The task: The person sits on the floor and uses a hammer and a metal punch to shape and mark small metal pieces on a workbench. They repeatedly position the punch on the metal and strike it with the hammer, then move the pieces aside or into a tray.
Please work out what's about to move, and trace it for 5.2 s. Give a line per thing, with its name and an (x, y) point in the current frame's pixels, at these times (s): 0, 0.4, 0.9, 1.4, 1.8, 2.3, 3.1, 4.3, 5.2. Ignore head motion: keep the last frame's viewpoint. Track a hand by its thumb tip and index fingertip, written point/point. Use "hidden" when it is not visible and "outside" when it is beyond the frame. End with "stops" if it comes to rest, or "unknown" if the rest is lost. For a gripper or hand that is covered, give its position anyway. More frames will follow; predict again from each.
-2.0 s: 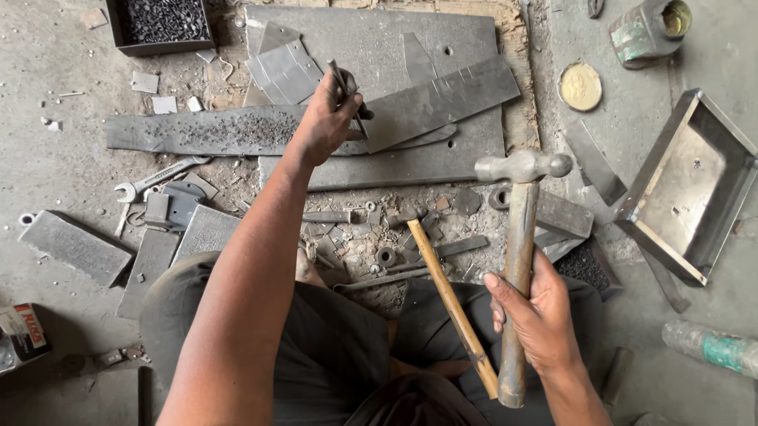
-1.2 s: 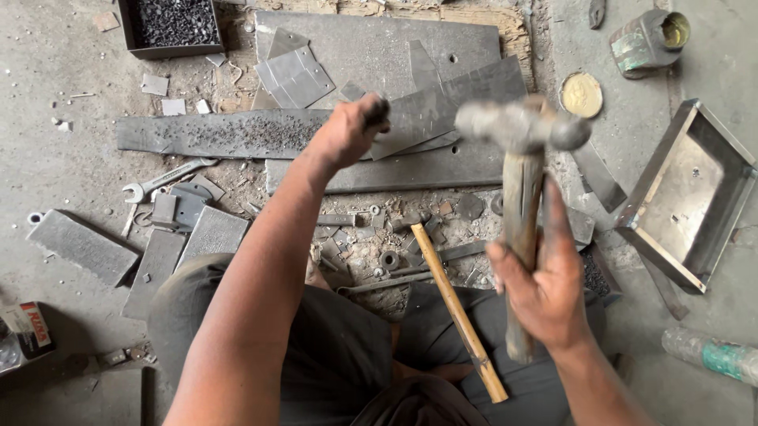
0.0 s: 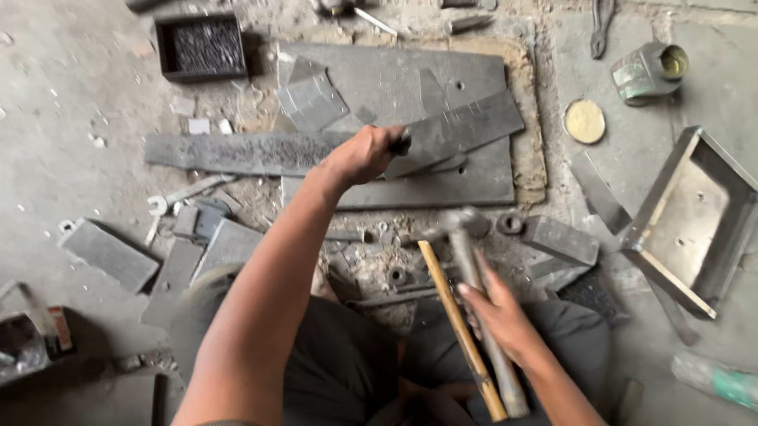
large ball-peen hammer with worn grey handle: (482, 302) (506, 314) (506, 314) (506, 314) (506, 314) (506, 314) (456, 192) (467, 225) (449, 206)
thin steel punch: (399, 141) (360, 141) (365, 186) (370, 231) (374, 268) stops
long rectangular metal sheet: (451, 133) (451, 133) (445, 145) (517, 149) (546, 142) (341, 179) (333, 177) stops
long tapered dark strip studded with metal bits: (296, 153) (296, 153) (286, 169) (287, 134) (284, 126) stops
left hand: (392, 144)/(398, 143) (359, 168)/(358, 134) (345, 196)/(340, 143) (338, 140)/(326, 116) (433, 203)/(423, 98) (347, 218)/(371, 151) (377, 195)/(376, 151) (376, 156)/(382, 148) (399, 216)/(392, 167)
right hand: (462, 291)/(475, 252) (475, 279)/(498, 236) (415, 193)/(390, 138) (474, 174)/(510, 105) (575, 160)/(598, 109) (479, 250)/(512, 225) (454, 201)/(468, 183) (449, 229)/(481, 191) (432, 204)/(452, 172)

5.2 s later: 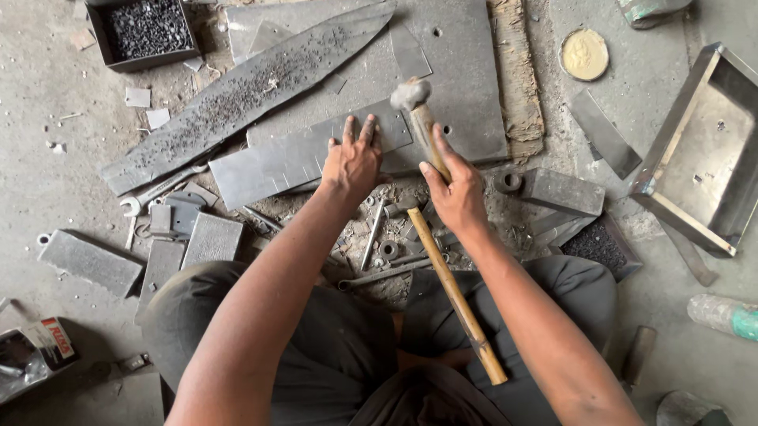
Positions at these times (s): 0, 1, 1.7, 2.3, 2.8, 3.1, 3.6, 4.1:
large ball-peen hammer with worn grey handle: (441, 163) (499, 223) stops
long rectangular metal sheet: (311, 154) (324, 159) (486, 217) (719, 92) (663, 88) (664, 92) (642, 88) (642, 88)
small tapered metal piece with scored lines: (409, 52) (409, 52) (409, 52) (409, 52) (409, 52) (409, 52) (409, 52) (415, 77)
left hand: (392, 180)/(378, 126) (352, 168)/(316, 113) (500, 220)/(499, 179) (370, 142)/(352, 99) (347, 141)/(333, 102) (350, 129)/(334, 89) (305, 97)/(275, 73) (314, 107)/(264, 50)
right hand: (423, 163)/(441, 124) (486, 206)/(505, 174) (519, 244)/(492, 220) (697, 131)/(687, 135) (630, 127)/(617, 130) (627, 110)/(615, 122) (408, 76)/(431, 57) (410, 97)/(430, 77)

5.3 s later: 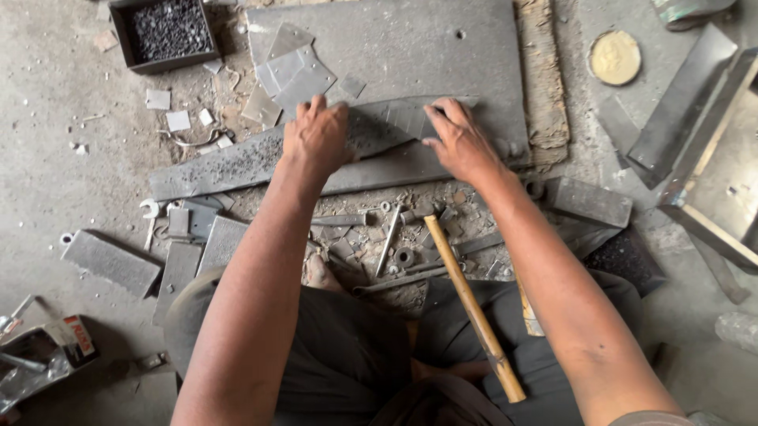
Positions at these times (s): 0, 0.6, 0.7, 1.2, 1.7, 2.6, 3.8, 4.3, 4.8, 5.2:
large ball-peen hammer with worn grey handle: (513, 243) (513, 243) (513, 243) (508, 236) (507, 229) (551, 187) (511, 188) (508, 231) (499, 235) (500, 238)
thin steel punch: (388, 240) (388, 240) (383, 246) (382, 110) (362, 76) (390, 81) (411, 102) (406, 165) (377, 217) (377, 217)
long tapered dark strip studded with metal bits: (308, 142) (304, 145) (304, 145) (304, 145) (304, 145) (304, 145) (304, 145) (304, 145) (284, 134) (254, 117)
small tapered metal piece with scored lines: (403, 120) (422, 122) (422, 122) (422, 122) (422, 122) (422, 122) (422, 122) (422, 122) (408, 91) (396, 68)
left hand: (351, 156)/(340, 116) (397, 242)/(381, 221) (393, 236)/(380, 221) (384, 102)/(387, 104) (367, 71)/(359, 56) (402, 91)/(393, 87) (409, 101)/(414, 93) (408, 176)/(403, 161) (368, 106)/(379, 76) (373, 78)/(376, 85)
right hand: (425, 143)/(427, 105) (490, 210)/(519, 169) (498, 231)/(530, 195) (496, 258)/(500, 219) (522, 232)/(496, 235) (528, 255)/(569, 180) (498, 239)/(527, 171) (503, 238)/(499, 217) (486, 243)/(491, 215) (488, 243)/(489, 219)

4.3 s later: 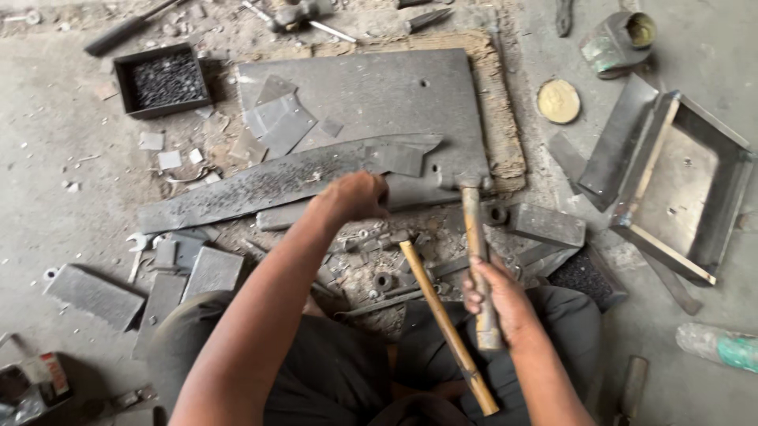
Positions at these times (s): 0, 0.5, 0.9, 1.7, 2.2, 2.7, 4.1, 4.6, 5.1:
large ball-peen hammer with worn grey handle: (477, 256) (471, 259) (472, 261) (472, 257) (483, 178) (415, 197) (420, 206) (448, 228) (463, 266)
thin steel punch: (383, 201) (355, 248) stops
long tapered dark strip studded with metal bits: (290, 182) (271, 175) (238, 160) stops
small tapered metal piece with scored lines: (397, 159) (380, 137) (368, 119) (356, 184) (355, 181) (352, 177) (361, 180) (368, 176) (399, 187)
left hand: (385, 211)/(380, 197) (345, 150)/(354, 124) (349, 126)/(351, 132) (355, 179)/(328, 170) (353, 188)/(329, 168) (364, 184)/(335, 153) (361, 176)/(340, 155) (354, 166)/(344, 150) (388, 182)/(378, 165)
right hand: (473, 262)/(469, 243) (458, 267)/(461, 242) (461, 267)/(460, 246) (471, 229)/(460, 226) (453, 207)/(485, 165) (408, 208)/(427, 172) (413, 216)/(425, 181) (432, 223)/(444, 186) (442, 219)/(469, 188)

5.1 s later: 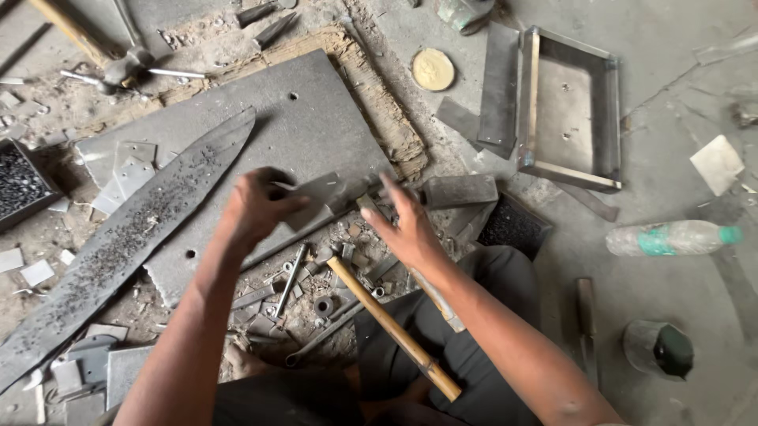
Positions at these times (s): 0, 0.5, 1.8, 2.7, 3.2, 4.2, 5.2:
long tapered dark strip studded with metal bits: (133, 231) (133, 231) outside (10, 414) outside stops
small tapered metal piece with scored lines: (315, 200) (339, 209) (292, 169) stops
small rectangular scored metal plate: (134, 178) (134, 178) (134, 178) (134, 178) (129, 186) (209, 206) (244, 215)
small rectangular scored metal plate: hidden hidden (109, 191) (109, 191) (109, 191) (109, 191) (175, 175)
left hand: (302, 200)/(289, 186) (322, 204)/(315, 201) (42, 178)/outside (38, 262)/outside (134, 193)/(89, 184) (214, 205)/(218, 206) (192, 200)/(150, 184)
right hand: (367, 217)/(385, 177) (356, 201)/(352, 196) (350, 239)/(354, 187) (348, 237)/(351, 189) (347, 237)/(349, 189) (346, 232)/(348, 187) (351, 234)/(352, 195)

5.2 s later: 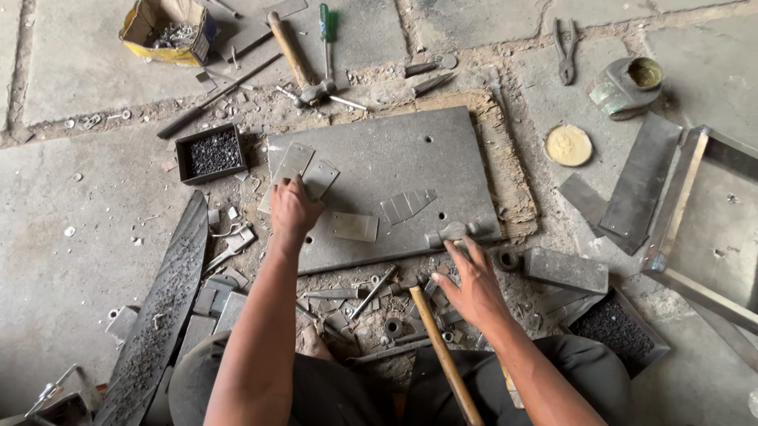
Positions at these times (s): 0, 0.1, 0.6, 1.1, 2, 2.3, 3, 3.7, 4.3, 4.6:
large ball-peen hammer with worn grey handle: (487, 315) (487, 315) (487, 315) (490, 312) (496, 306) (499, 294) (417, 271) stops
small hammer with yellow bamboo handle: (445, 357) (445, 357) (445, 357) (445, 357) (445, 357) (445, 357) (449, 364) (421, 253) (414, 251) (443, 272)
small tapered metal piece with scored lines: (407, 205) (407, 205) (407, 205) (425, 196) (441, 191) stops
small rectangular scored metal plate: (320, 179) (319, 181) (368, 178) (378, 178) stops
short flat steel chisel: (333, 293) (333, 293) (333, 293) (333, 293) (367, 283) (343, 188) (348, 178) (352, 179) (351, 188) (354, 191)
left hand: (323, 201)/(301, 180) (321, 202)/(301, 181) (358, 207)/(355, 178) (353, 225)/(340, 195) (356, 277)/(349, 279) (358, 195)/(353, 195) (365, 180)/(363, 173) (373, 186)/(369, 177) (370, 187)/(364, 174) (373, 191)/(369, 180)
right hand: (437, 277)/(451, 243) (436, 277)/(450, 242) (428, 274)/(445, 233) (392, 220)/(400, 189) (474, 271)/(493, 236) (484, 267)/(502, 234) (434, 337)/(436, 315) (431, 262)/(439, 219) (417, 253)/(426, 215) (445, 274)/(456, 237)

